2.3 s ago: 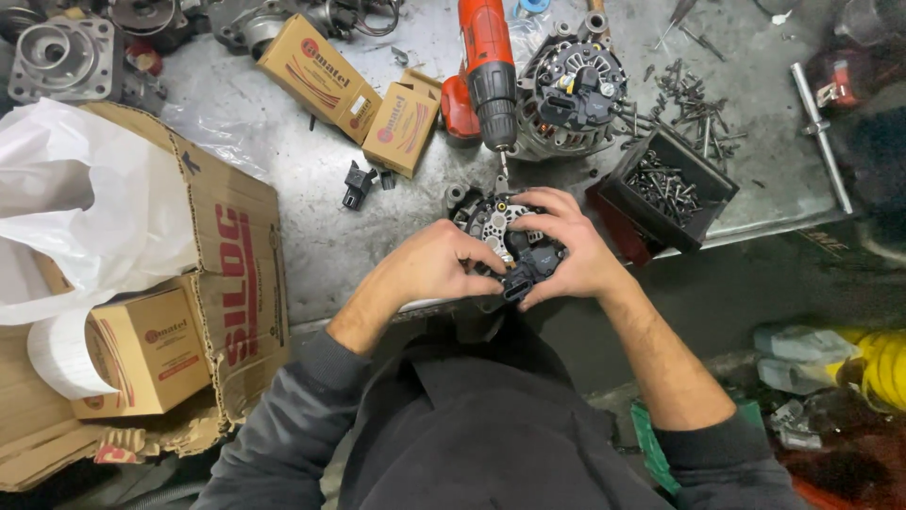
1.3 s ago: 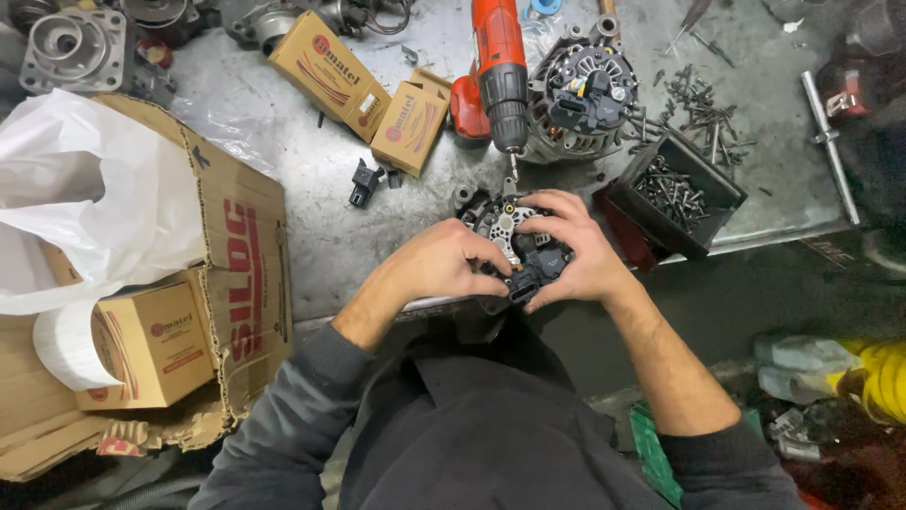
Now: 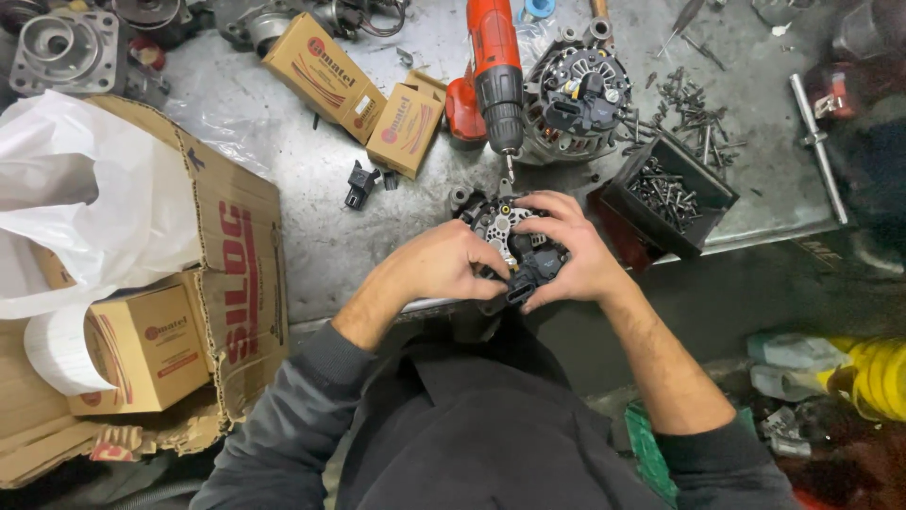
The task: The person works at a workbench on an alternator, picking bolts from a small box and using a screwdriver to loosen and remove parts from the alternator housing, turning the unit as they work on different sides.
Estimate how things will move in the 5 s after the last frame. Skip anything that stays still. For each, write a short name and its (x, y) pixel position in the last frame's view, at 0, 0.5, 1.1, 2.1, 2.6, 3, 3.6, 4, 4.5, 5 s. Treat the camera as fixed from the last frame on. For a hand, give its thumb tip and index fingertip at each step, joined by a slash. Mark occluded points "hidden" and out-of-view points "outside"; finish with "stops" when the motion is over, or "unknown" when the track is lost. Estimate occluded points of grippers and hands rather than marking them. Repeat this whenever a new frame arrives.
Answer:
black plastic voltage regulator: (535, 271) (536, 269) (529, 268) (545, 264) (551, 260) stops
left hand: (495, 293)/(503, 280) (498, 298)/(507, 280) (534, 296)/(520, 246) (558, 289)/(535, 216) (553, 273)/(537, 218) (550, 276)/(537, 219) (552, 275)/(536, 221) (560, 275)/(535, 219) (545, 276)/(562, 220) (544, 304)/(586, 257)
right hand: (527, 310)/(519, 232) (525, 309)/(518, 231) (568, 264)/(569, 231) (562, 255)/(567, 250) (565, 256)/(571, 244) (563, 252)/(574, 253) (562, 254)/(567, 245) (571, 243)/(584, 253) (563, 289)/(560, 278) (554, 305)/(549, 297)

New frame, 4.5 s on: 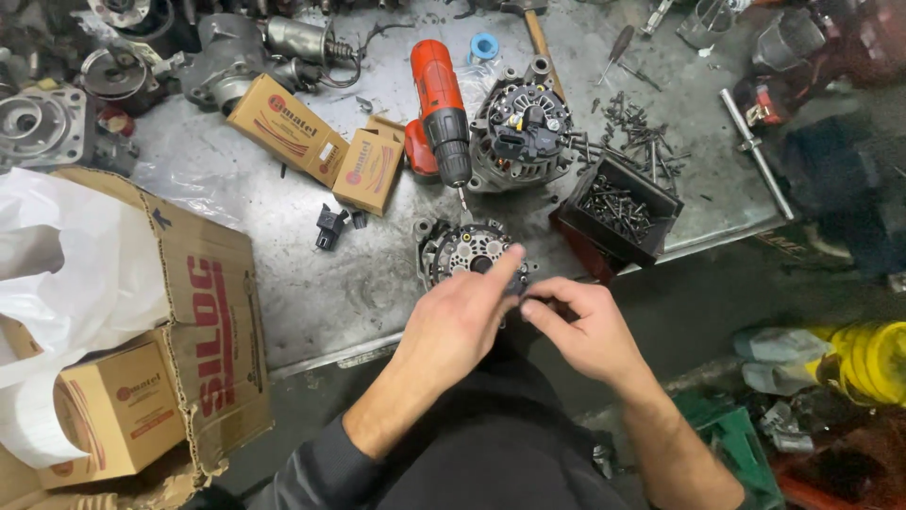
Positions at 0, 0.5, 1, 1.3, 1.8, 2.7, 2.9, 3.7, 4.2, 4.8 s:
left hand: (503, 299)/(510, 246) (508, 326)/(540, 277) (533, 301)/(514, 235) (515, 303)/(499, 228) stops
right hand: (527, 310)/(523, 300) (519, 326)/(515, 319) (546, 260)/(541, 257) (526, 263)/(528, 254) (527, 268)/(525, 255) (540, 274)/(532, 254) (532, 272)/(526, 255) (526, 273)/(529, 260) (522, 265)/(537, 256) (680, 203)/(685, 201)

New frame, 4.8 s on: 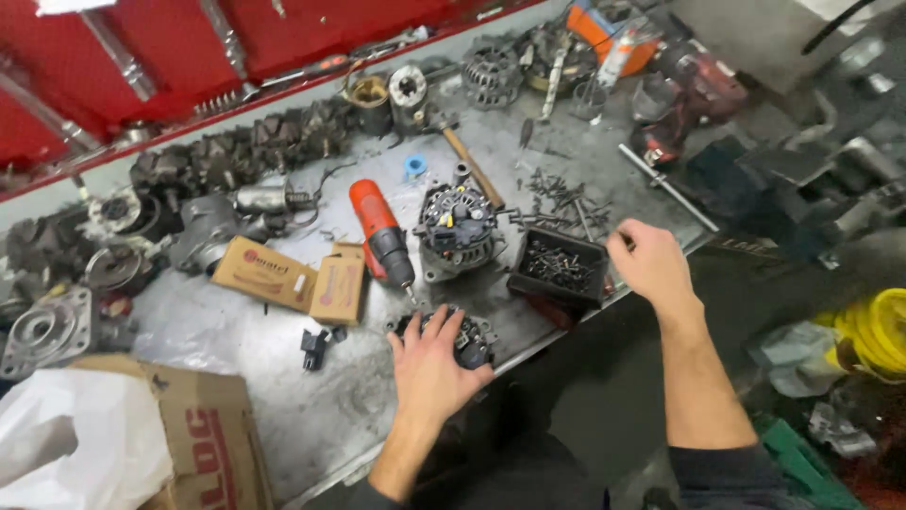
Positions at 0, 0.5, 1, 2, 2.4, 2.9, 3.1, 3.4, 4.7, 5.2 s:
red-handled screwdriver: (607, 282) (596, 289) (600, 269) (533, 263) (517, 274) (507, 294) (474, 320) (507, 294) (521, 301) (523, 295)
left hand: (485, 371)/(458, 309) (476, 373)/(453, 310) (479, 379)/(455, 317) (484, 374)/(472, 324) stops
right hand: (602, 248)/(608, 244) (598, 297)/(588, 269) (592, 269)/(593, 265) (579, 234)/(546, 219) (554, 246)/(521, 229) (492, 314)/(492, 283) (473, 341)/(464, 331) (484, 326)/(479, 315) (482, 333)/(478, 311) (482, 329)/(485, 313)

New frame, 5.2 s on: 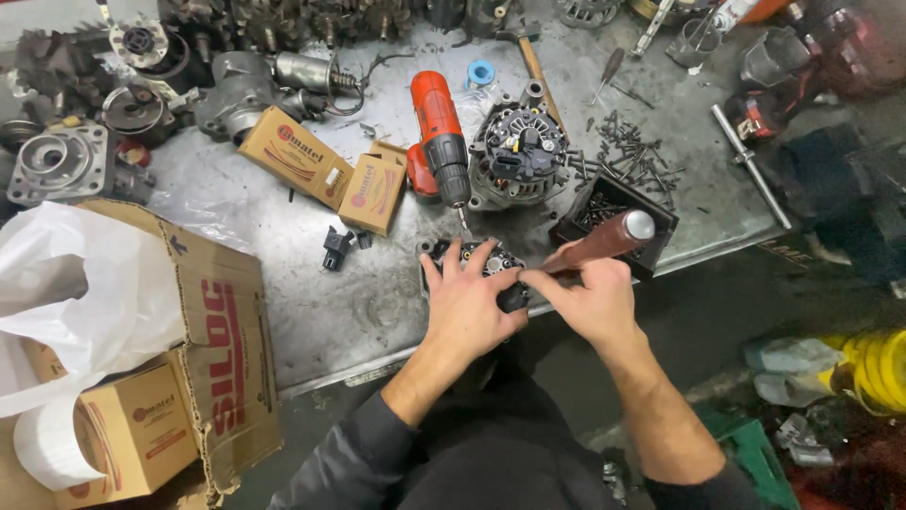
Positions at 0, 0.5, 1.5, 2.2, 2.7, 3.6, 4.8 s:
red-handled screwdriver: (587, 249) (598, 245) (573, 217) (617, 235) (604, 254) (608, 250) (568, 253)
right hand: (533, 275)/(541, 258) (539, 277)/(544, 257) (535, 268)/(543, 246) (557, 276)/(560, 263) (543, 285)/(546, 278) (539, 286)/(547, 269) (528, 290)/(542, 274)

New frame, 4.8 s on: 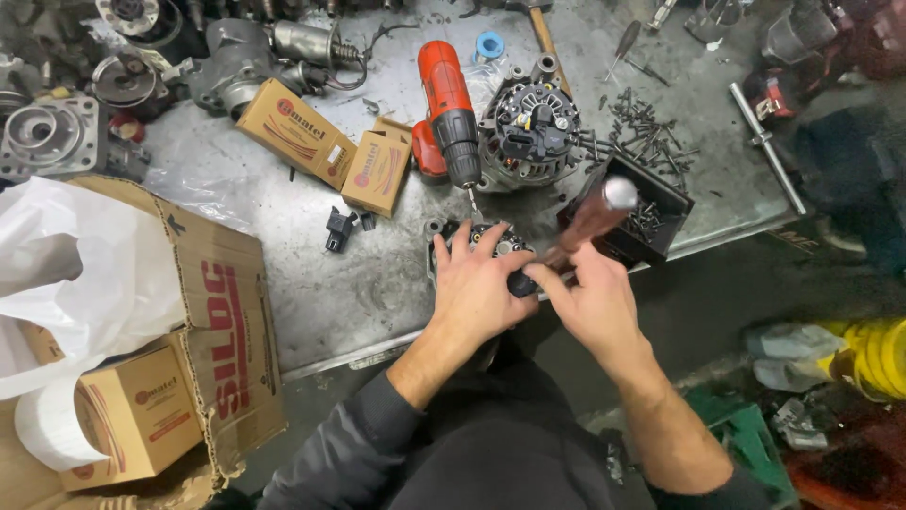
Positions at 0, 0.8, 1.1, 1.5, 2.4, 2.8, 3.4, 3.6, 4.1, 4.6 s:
red-handled screwdriver: (580, 231) (555, 175) (566, 173) (628, 196) (611, 209) (598, 222) (620, 273) (623, 290) (556, 300) (547, 294)
left hand: (530, 304)/(530, 254) (534, 283)/(521, 240) (527, 280)/(520, 245) (502, 273)/(533, 254) (502, 273)/(533, 262) (551, 275)/(564, 229) (633, 289)/(623, 257) (616, 305)/(597, 255) (553, 306)/(548, 277) (550, 306)/(551, 279)
right hand: (537, 269)/(553, 253) (544, 202)/(558, 191) (554, 179)/(579, 170) (591, 230)/(659, 148) (581, 243)/(626, 177) (562, 258)/(610, 211) (661, 316)/(635, 257) (686, 337)/(680, 287) (600, 343)/(585, 298) (581, 329)/(570, 285)

